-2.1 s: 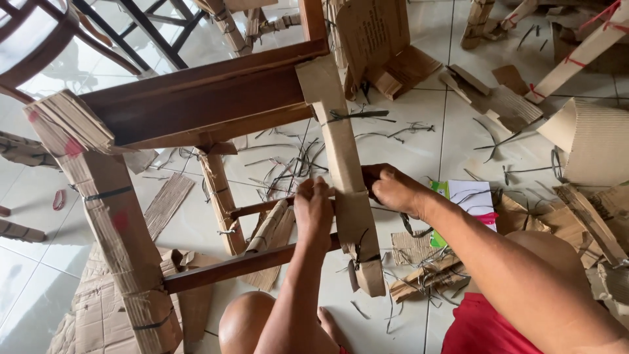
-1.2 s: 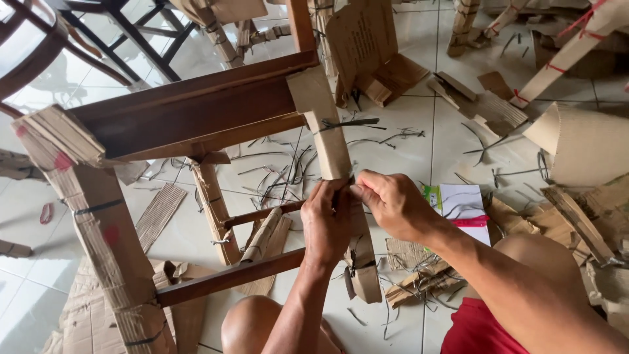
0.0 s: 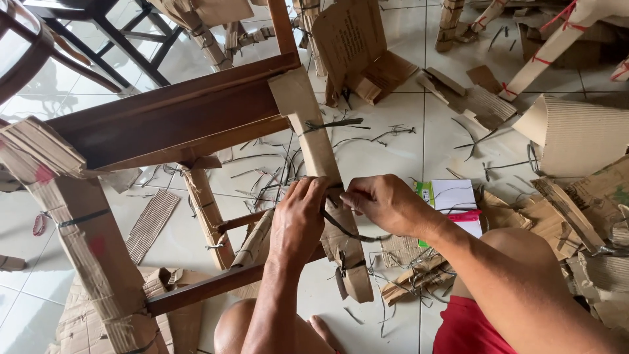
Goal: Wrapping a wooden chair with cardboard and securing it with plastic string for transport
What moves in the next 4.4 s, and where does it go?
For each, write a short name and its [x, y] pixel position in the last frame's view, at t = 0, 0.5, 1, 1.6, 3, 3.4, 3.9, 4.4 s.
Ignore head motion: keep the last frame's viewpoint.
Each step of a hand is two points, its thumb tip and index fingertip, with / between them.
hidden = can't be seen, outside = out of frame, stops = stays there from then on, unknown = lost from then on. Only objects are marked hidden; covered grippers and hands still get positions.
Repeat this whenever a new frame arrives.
black plastic string: [339, 222] [337, 216] [336, 213] [338, 213] [333, 211] [335, 205] [352, 188] [346, 183]
left hand: [325, 190]/[332, 183] [330, 184]/[322, 184] [332, 187]/[325, 186] [339, 188]/[332, 188] [326, 180]/[327, 193] [341, 185]/[327, 193] [342, 190]/[347, 181] [336, 185]/[338, 173]
right hand: [348, 199]/[351, 212] [347, 172]/[332, 157] [335, 177]/[333, 180] [338, 185]/[348, 187] [352, 162]/[357, 183] [356, 164]/[360, 178] [359, 165]/[359, 182] [352, 174]/[352, 190]

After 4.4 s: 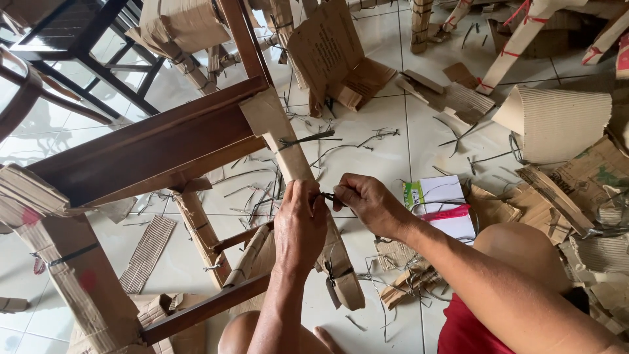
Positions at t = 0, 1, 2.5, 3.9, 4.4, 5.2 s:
black plastic string: [329, 197] [331, 174] [326, 195] [323, 197] [321, 198] [326, 206]
left hand: [320, 199]/[321, 187] [326, 196]/[334, 186] [312, 201]/[301, 184] [303, 218]/[307, 207] [308, 220]/[308, 217] [313, 212]/[316, 215]
right hand: [335, 186]/[336, 202] [342, 167]/[330, 165] [331, 197]/[324, 192] [341, 173]/[336, 190] [327, 170]/[330, 190] [328, 167]/[336, 181]

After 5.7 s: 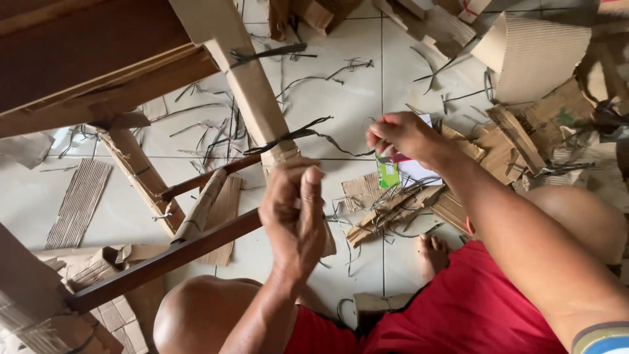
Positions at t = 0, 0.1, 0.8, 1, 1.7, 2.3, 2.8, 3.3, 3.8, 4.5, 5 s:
red-handled scissors: [470, 227] [470, 227] [470, 227] [470, 227] [490, 195] [539, 181] [396, 207] [312, 191] [407, 174] [480, 195] [484, 200]
folded cardboard with white and green print: [408, 169] [408, 169] [408, 169] [408, 169] [408, 169] [408, 169] [408, 169] [408, 169] [408, 169] [408, 169] [427, 142]
pink utility knife: [395, 158] [395, 158] [418, 149] stops
left hand: [311, 168]/[324, 173] [330, 176]/[343, 177] [374, 184]/[364, 171] [383, 185]/[383, 174] [369, 152]/[351, 160] [343, 145]/[361, 137] [351, 186]/[358, 173] [394, 193]/[408, 188] [408, 205]/[406, 192] [249, 200]/[251, 192] [281, 215]/[261, 194]
right hand: [374, 127]/[372, 142] [389, 137]/[389, 150] [430, 163]/[415, 140] [452, 159]/[453, 161] [476, 206]/[496, 198] [484, 152]/[426, 179] [379, 165]/[347, 195] [354, 133]/[344, 179] [406, 144]/[410, 152] [473, 191]/[487, 188] [429, 180]/[437, 175]

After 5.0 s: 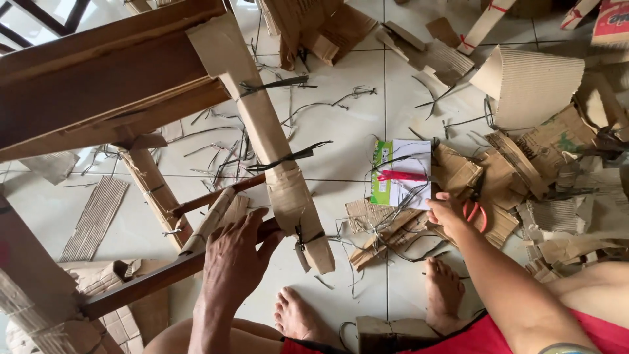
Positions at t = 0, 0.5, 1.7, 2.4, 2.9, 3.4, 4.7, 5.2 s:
folded cardboard with white and green print: [401, 174] [419, 143] [377, 160] [413, 127] [307, 190] [270, 213] [453, 200] [453, 200]
long creased brown cardboard strip: [390, 239] [390, 239] [390, 239] [390, 239] [390, 239] [390, 239] [392, 231] [393, 169]
left hand: [281, 235]/[263, 214] [284, 234]/[265, 214] [334, 224]/[341, 203] [291, 223]/[293, 196] [177, 264]/[173, 247] [161, 304]/[142, 302] [259, 247]/[239, 223] [259, 241]/[229, 212]
right hand: [426, 201]/[435, 197] [454, 165]/[452, 162] [452, 179]/[455, 154] [517, 139]/[492, 133] [438, 183]/[429, 184] [390, 208]/[379, 223] [417, 211]/[420, 212] [414, 153]/[410, 142]

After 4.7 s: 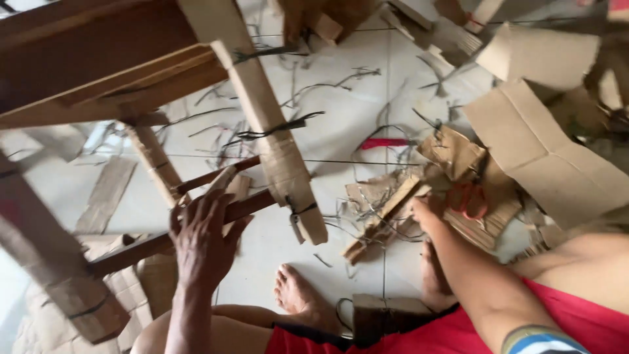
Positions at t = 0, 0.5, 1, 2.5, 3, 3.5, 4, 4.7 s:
long creased brown cardboard strip: [385, 216] [380, 143] [367, 140] [197, 239] [200, 236] [199, 240] [205, 238] [165, 240]
left hand: [252, 218]/[233, 195] [252, 213]/[224, 184] [317, 243]/[285, 190] [152, 270]/[127, 238] [149, 246]/[143, 254] [182, 267]/[158, 267] [203, 263]/[187, 215] [255, 214]/[247, 193]
right hand: [411, 198]/[414, 200] [403, 131]/[401, 121] [447, 107]/[435, 83] [276, 229]/[236, 208] [244, 232]/[251, 218] [235, 232]/[241, 225] [237, 232]/[237, 221] [262, 194]/[267, 192]

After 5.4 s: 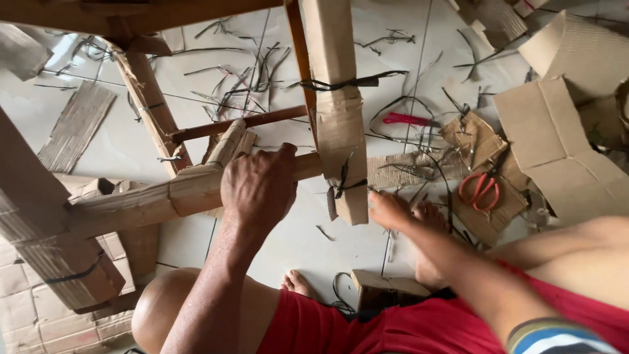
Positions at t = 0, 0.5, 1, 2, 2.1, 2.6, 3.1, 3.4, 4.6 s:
long creased brown cardboard strip: [197, 191] [185, 193] [189, 192] [184, 195] [185, 196] [181, 197] [190, 195] [191, 201] [192, 194]
second black plastic string: [390, 241] [364, 257] [292, 214] [304, 257] [308, 265] [290, 183] [279, 180] [284, 186] [291, 173]
left hand: [278, 176]/[282, 166] [277, 174]/[279, 164] [309, 191]/[284, 161] [283, 153]/[284, 136] [283, 160]/[286, 134] [281, 185]/[291, 151] [289, 159]/[293, 159] [286, 161]/[277, 134] [282, 144]/[255, 108]
right hand: [374, 209]/[373, 201] [351, 228]/[347, 230] [289, 216]/[284, 215] [289, 204]/[290, 221] [292, 206]/[284, 215] [306, 179]/[301, 186] [290, 133]/[279, 128] [284, 242]/[281, 261] [286, 169]/[276, 168]

